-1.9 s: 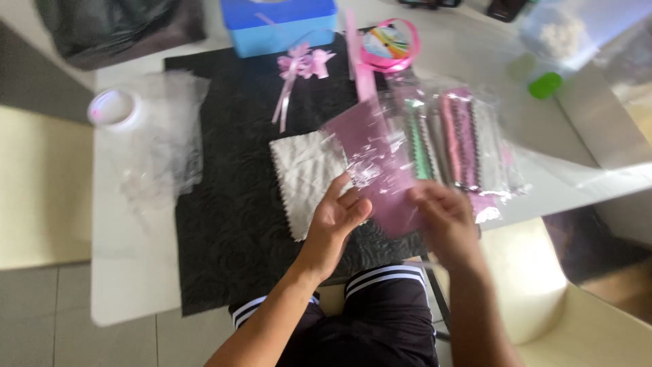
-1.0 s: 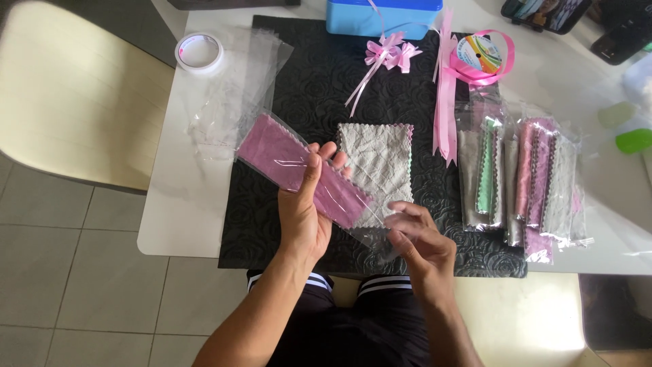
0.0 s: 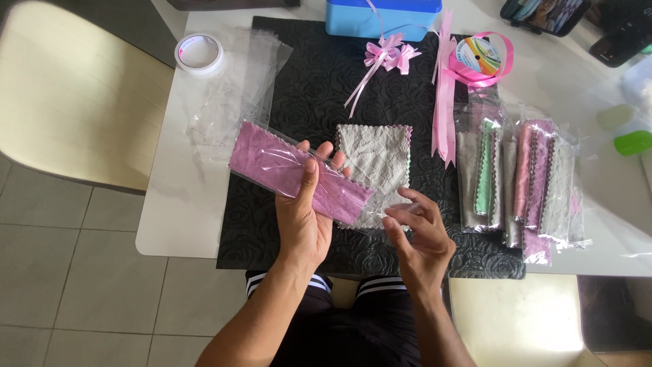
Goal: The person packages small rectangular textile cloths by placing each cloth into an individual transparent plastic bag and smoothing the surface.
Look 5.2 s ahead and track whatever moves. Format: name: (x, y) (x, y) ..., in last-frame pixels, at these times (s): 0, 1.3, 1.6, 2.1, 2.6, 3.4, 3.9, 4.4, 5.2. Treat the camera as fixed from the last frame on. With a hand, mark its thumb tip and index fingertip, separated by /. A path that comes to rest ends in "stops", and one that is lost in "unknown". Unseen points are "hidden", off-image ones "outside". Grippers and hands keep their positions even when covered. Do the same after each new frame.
purple and grey cloth: (300, 173) (289, 175) (298, 180) (301, 185) (304, 187) (335, 188) (403, 213) (424, 219) (405, 197)
clear plastic bag: (311, 178) (302, 179) (312, 182) (315, 188) (316, 189) (293, 171) (232, 59) (255, 79) (247, 93)
left hand: (312, 162)/(306, 145) (316, 169)/(302, 151) (352, 193)/(324, 154) (351, 194)/(330, 171) (360, 197)/(343, 166) (241, 148)/(267, 132) (246, 40)/(242, 36) (288, 89)/(279, 59) (393, 199)/(396, 195)
right hand: (385, 219)/(387, 212) (400, 212)/(388, 193) (382, 210)/(385, 201) (423, 220)/(409, 214) (419, 214)/(396, 196) (396, 213)/(398, 211) (450, 222)/(447, 218) (466, 209)/(468, 199) (426, 164)/(430, 146)

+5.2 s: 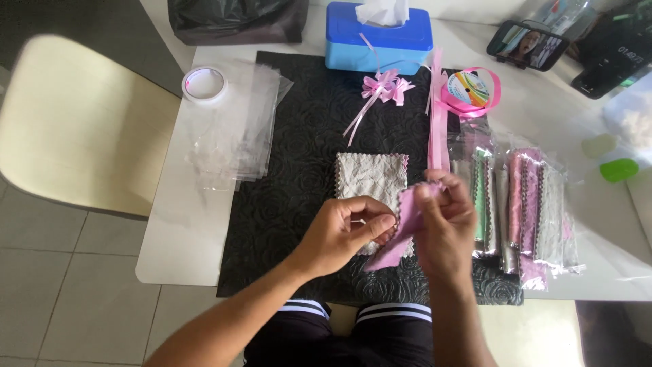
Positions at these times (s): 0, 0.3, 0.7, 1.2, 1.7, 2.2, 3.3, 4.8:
purple and grey cloth: (404, 224) (396, 234) (394, 240) (386, 218) (376, 206) stops
grey and purple cloth: (550, 214) (550, 214) (550, 214) (550, 214) (550, 214) (550, 214) (550, 214) (382, 248)
clear plastic bag: (551, 216) (551, 216) (551, 216) (551, 216) (551, 216) (551, 216) (551, 216) (383, 238)
left hand: (393, 226)/(396, 222) (394, 228)/(395, 225) (399, 229)/(398, 227) (358, 196)/(361, 203) (356, 177)/(348, 173) (354, 164)/(346, 164) (381, 211)/(395, 184) (423, 229)/(432, 229)
right hand: (424, 192)/(428, 175) (420, 198)/(422, 186) (410, 196)/(415, 186) (422, 199)/(409, 204) (409, 173)/(408, 171) (395, 197)/(399, 200) (415, 208)/(408, 188) (469, 272)/(464, 265)

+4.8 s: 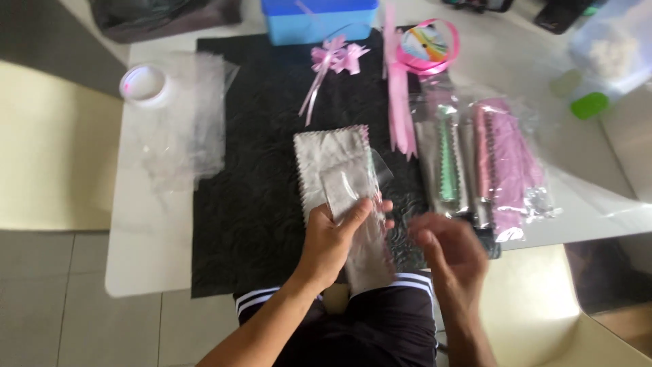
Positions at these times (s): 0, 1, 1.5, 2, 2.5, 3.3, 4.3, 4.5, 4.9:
grey and purple cloth: (357, 224) (333, 284) (341, 288) (338, 278) (315, 272) (351, 220) (418, 205) (387, 189) (361, 194)
clear plastic bag: (357, 214) (341, 271) (345, 278) (341, 272) (312, 272) (316, 249) (199, 112) (199, 118) (199, 118)
left hand: (369, 201)/(382, 199) (353, 293)/(352, 290) (358, 300)/(351, 300) (349, 293)/(343, 288) (313, 285)/(319, 258) (296, 275)/(304, 272) (211, 104)/(200, 82) (185, 85)/(187, 82) (351, 223)/(347, 190)
right hand: (423, 237)/(420, 230) (409, 222)/(396, 222) (384, 244)/(360, 252) (353, 257)/(334, 246) (326, 249)/(311, 245) (392, 186)/(381, 174) (449, 193)/(448, 186) (425, 178)/(421, 172) (384, 180)/(372, 183)

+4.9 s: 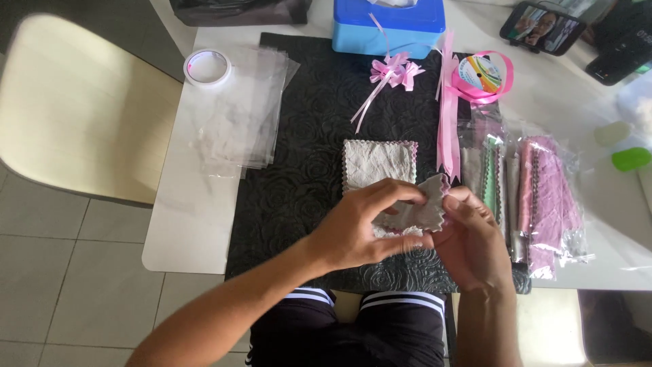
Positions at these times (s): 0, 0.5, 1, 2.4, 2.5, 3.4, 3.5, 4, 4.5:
grey and purple cloth: (418, 209) (428, 210) (408, 208) (381, 191) (386, 194) stops
purple and grey cloth: (547, 192) (547, 192) (547, 192) (547, 192) (547, 192) (586, 199) (590, 197) (571, 209) (373, 304)
clear plastic bag: (547, 190) (547, 190) (547, 190) (547, 190) (547, 190) (589, 198) (594, 196) (571, 204) (373, 298)
left hand: (424, 237)/(425, 204) (427, 219)/(431, 213) (378, 165)/(379, 169) (386, 191)/(391, 157) (389, 197)/(393, 160) (416, 311)/(426, 299) (402, 325)/(411, 316) outside (375, 288)/(379, 285)
right hand: (450, 199)/(437, 200) (457, 203)/(444, 209) (436, 182)/(424, 183) (389, 181)/(392, 153) (393, 182)/(396, 157) (568, 237)/(564, 225) (576, 234)/(566, 227) (593, 268)/(580, 266) (429, 286)/(438, 270)

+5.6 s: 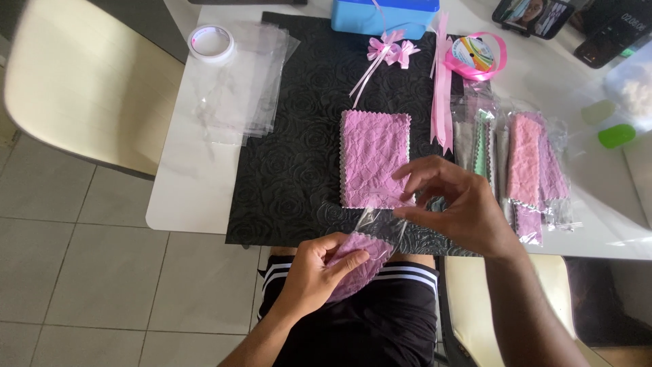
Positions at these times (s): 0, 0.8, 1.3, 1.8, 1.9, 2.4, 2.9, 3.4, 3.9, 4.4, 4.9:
purple and grey cloth: (354, 265) (352, 230) (440, 127) (468, 210) (465, 206) (439, 190) (422, 162) (410, 164) (385, 164) (381, 151) (380, 149)
clear plastic bag: (364, 250) (361, 228) (309, 171) (256, 70) (254, 67) (256, 74) stops
left hand: (367, 256)/(357, 266) (363, 234)/(359, 229) (302, 177)/(312, 181) (247, 41)/(235, 32) (241, 40)/(234, 23) (278, 67)/(269, 45) (398, 179)/(394, 137) (376, 157)/(376, 165) (352, 131)/(348, 137) (353, 117)/(348, 115) (388, 163)/(391, 133)
right hand: (397, 214)/(404, 196) (372, 215)/(363, 215) (496, 124)/(482, 101) (533, 198)/(535, 170) (528, 206)/(525, 188) (475, 192)/(465, 190) (443, 165)/(441, 160) (455, 154)/(441, 150) (399, 143)/(401, 146) (402, 125)/(405, 121) (396, 152)/(395, 129)

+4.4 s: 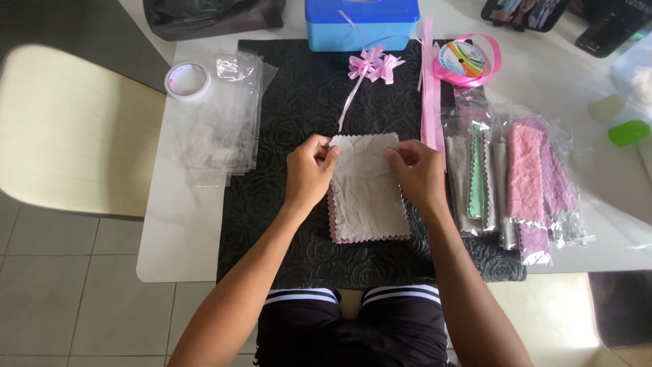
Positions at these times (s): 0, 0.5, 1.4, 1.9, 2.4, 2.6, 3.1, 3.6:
pink and green cloth: (526, 172) (526, 172) (549, 162) (396, 233) (357, 306) (357, 300) (360, 312) (360, 315)
clear plastic bag: (526, 169) (526, 169) (550, 159) (393, 216) (365, 293) (363, 288) (370, 297) (369, 304)
left hand: (337, 151)/(331, 149) (376, 197)/(378, 165) (422, 198)/(410, 159) (410, 201)/(422, 201) (379, 291)/(373, 297) (370, 277)/(359, 291) (376, 297)/(376, 287) (374, 302)/(378, 289)
right hand: (389, 154)/(393, 149) (384, 185)/(381, 161) (545, 189)/(540, 183) (430, 244)/(418, 242) (407, 237)/(395, 226) (414, 234)/(400, 223) (403, 270)/(410, 248) (398, 278)/(384, 275)

